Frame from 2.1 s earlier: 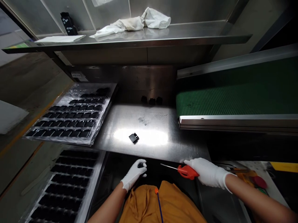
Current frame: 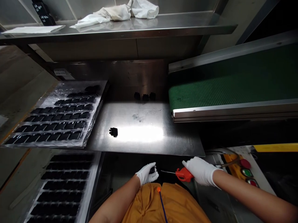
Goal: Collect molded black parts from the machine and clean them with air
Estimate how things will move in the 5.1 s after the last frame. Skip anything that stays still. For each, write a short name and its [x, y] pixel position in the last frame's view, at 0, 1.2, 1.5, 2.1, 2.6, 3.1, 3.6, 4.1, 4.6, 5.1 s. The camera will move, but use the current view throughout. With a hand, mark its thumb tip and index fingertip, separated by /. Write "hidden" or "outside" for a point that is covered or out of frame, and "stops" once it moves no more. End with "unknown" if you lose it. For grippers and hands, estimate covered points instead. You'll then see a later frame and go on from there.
red air blow gun: [183, 174] [181, 174] [183, 172] [178, 173] [179, 173] [181, 171] [183, 171] [190, 156] [230, 105] [229, 108]
black molded connector: [153, 170] [157, 170] [158, 171] [150, 167] [149, 165] [155, 167] [154, 166] [155, 161] [148, 155] [147, 158]
left hand: [156, 163]/[155, 165] [156, 177]/[160, 168] [159, 177]/[160, 166] [150, 159]/[152, 160] [151, 159]/[152, 161] [156, 173]/[157, 162] [156, 173]/[159, 166] [162, 166]/[160, 160] [144, 142]/[153, 144] [127, 146]/[150, 143]
right hand: [197, 176]/[184, 165] [194, 174]/[182, 164] [196, 174]/[184, 165] [190, 175]/[178, 163] [192, 175]/[180, 162] [194, 172]/[183, 164] [195, 173]/[183, 164] [199, 156]/[185, 141] [214, 113]/[231, 105] [165, 163]/[161, 162]

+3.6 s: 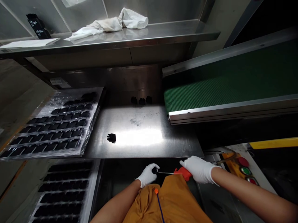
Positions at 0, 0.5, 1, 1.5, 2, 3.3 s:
red air blow gun: [183, 173] [188, 158] [221, 106] [219, 109] stops
black molded connector: [155, 170] [155, 165] [145, 162] [143, 165] [149, 163] [145, 183]
left hand: [157, 177]/[159, 170] [161, 169]/[160, 164] [141, 147]/[149, 148] [123, 152]/[146, 148] [126, 163]/[147, 149] [133, 218]/[147, 161]
right hand: [195, 175]/[183, 166] [197, 158]/[182, 143] [207, 114]/[222, 106] [162, 167]/[159, 167] [156, 161]/[152, 160] [164, 181]/[152, 175]

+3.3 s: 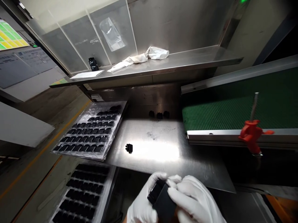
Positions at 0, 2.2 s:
black molded connector: [162, 199] [173, 215]
left hand: outside/[164, 179] [158, 203]/[176, 209]
right hand: [181, 203]/[169, 193] [178, 195]/[176, 201]

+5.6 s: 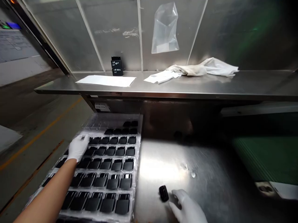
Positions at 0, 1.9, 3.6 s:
black molded connector: [163, 193] [193, 207] [176, 201]
black molded connector: [84, 138] [97, 142] [97, 142]
left hand: [89, 137]/[89, 138] [199, 200]/[202, 192] [176, 189]/[190, 185]
right hand: [171, 203]/[170, 192] outside/[184, 181] [199, 200]/[191, 176]

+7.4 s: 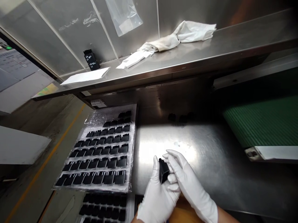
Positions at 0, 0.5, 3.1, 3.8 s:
black molded connector: [163, 170] [164, 171] [134, 169] [136, 179]
left hand: [158, 159]/[171, 158] [177, 170]/[167, 166] [139, 168]/[134, 166] [133, 168]/[140, 173]
right hand: [168, 158]/[165, 151] [173, 162]/[170, 168] [141, 166]/[139, 169] [158, 167]/[156, 170]

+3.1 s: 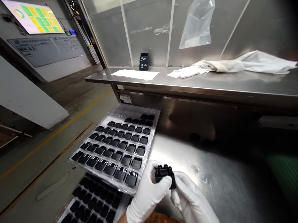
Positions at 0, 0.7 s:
black molded connector: [165, 176] [167, 187]
left hand: [170, 177]/[163, 172] [166, 174]/[172, 183]
right hand: [177, 176]/[170, 178] [195, 186]/[187, 187]

